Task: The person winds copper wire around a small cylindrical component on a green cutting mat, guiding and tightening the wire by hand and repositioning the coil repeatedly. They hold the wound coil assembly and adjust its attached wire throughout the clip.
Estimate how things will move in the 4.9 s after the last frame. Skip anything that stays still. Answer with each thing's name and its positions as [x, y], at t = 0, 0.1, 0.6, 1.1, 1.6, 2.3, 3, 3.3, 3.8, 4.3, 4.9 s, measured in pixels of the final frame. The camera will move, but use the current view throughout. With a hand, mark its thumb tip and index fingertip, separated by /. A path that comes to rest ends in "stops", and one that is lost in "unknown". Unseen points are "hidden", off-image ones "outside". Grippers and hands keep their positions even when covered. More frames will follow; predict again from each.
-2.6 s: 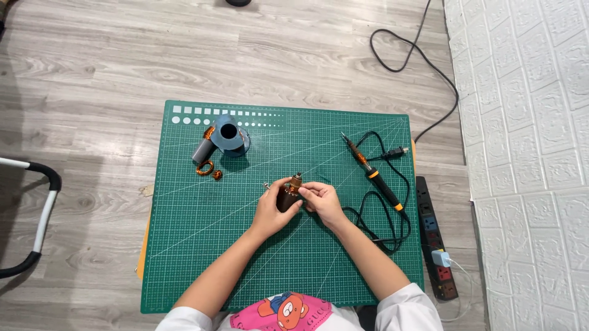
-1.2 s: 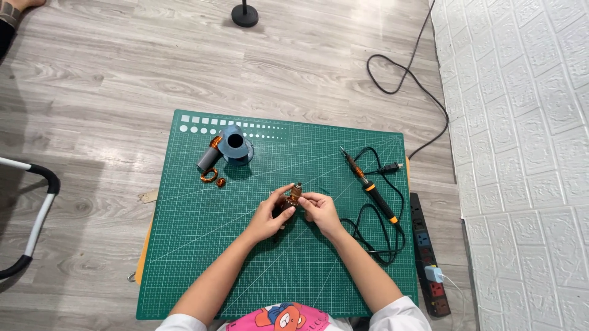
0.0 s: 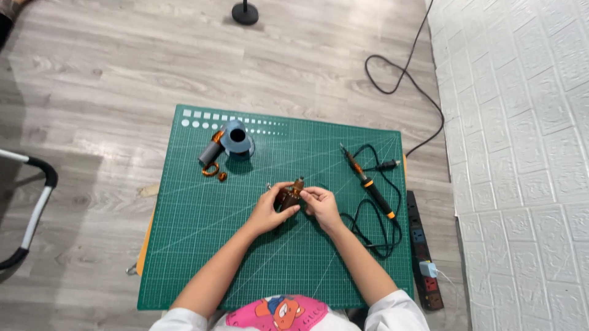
copper-wound motor armature: [290, 196] [290, 196] [296, 196] [273, 148] [241, 130] [290, 176] [287, 182] [290, 180] stops
blue plastic spool stand: [237, 141] [237, 141] [237, 141] [237, 141] [237, 141] [283, 187] stops
left hand: [298, 209]/[294, 183] [298, 208]/[295, 183] [297, 208]/[285, 187] [278, 161]/[276, 138] [255, 141]/[248, 121] [302, 189]/[300, 169] [302, 196]/[294, 166] [295, 194]/[284, 165] [291, 157]/[292, 160] [294, 167]/[298, 166] [289, 169]/[290, 167]
right hand: [301, 192]/[301, 190] [303, 192]/[302, 190] [306, 190]/[306, 187] [282, 150]/[283, 145] [251, 132]/[250, 124] [299, 179]/[298, 173] [298, 186]/[295, 180] [303, 182]/[298, 176] [308, 174]/[307, 172] [303, 165]/[312, 160] [287, 160]/[292, 154]

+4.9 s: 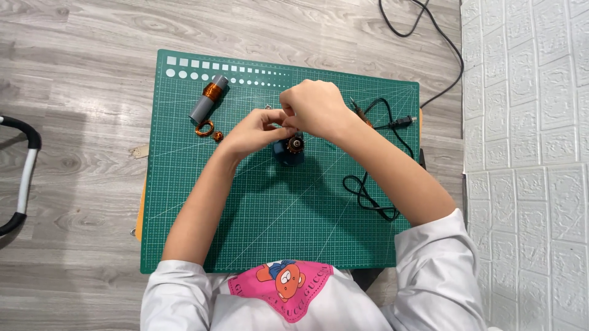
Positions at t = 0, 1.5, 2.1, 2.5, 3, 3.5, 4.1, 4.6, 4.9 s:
blue plastic spool stand: [287, 154] [290, 142] [291, 141] [290, 144] [290, 141] [294, 139] [293, 137] [300, 158] [301, 162]
left hand: [294, 133]/[295, 131] [290, 162]/[291, 162] [301, 166]/[301, 167] [302, 165]/[302, 167] [295, 167]/[301, 162] [296, 160]/[301, 136] [296, 157]/[301, 139] [301, 156]/[303, 140] [299, 156]/[300, 146]
right hand: [292, 123]/[297, 116] [301, 165]/[292, 172] [304, 162]/[299, 171] [304, 162]/[300, 168] [312, 156]/[309, 166] [325, 168]/[321, 180] [333, 147]/[330, 154] [310, 119]/[304, 129] [288, 133]/[294, 143]

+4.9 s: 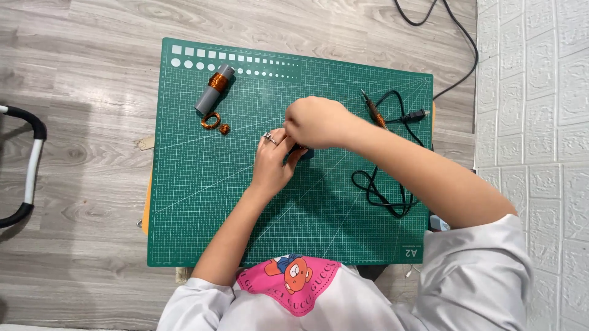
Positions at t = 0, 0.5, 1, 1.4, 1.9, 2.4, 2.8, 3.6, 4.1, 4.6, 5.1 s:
blue plastic spool stand: [305, 154] [302, 153] [302, 141] [303, 138] [305, 136] [304, 135] [303, 135] [302, 140] [304, 139] [305, 139] hidden
left hand: [303, 149]/[304, 139] [307, 149]/[308, 129] [308, 150]/[309, 130] [309, 150]/[311, 130] [309, 150]/[312, 130] [304, 151]/[308, 144] [311, 153]/[311, 131] [310, 152]/[310, 132] [310, 151]/[310, 132] [309, 153]/[313, 133] [302, 152]/[297, 158]
right hand: [292, 125]/[298, 135] [295, 171]/[293, 173] [326, 166]/[322, 168] [337, 130]/[334, 132] [331, 103]/[331, 112] [296, 128]/[294, 129] [289, 163]/[292, 161] [346, 143]/[346, 147] [368, 107]/[369, 109] [318, 89]/[322, 91] [280, 128]/[279, 142]

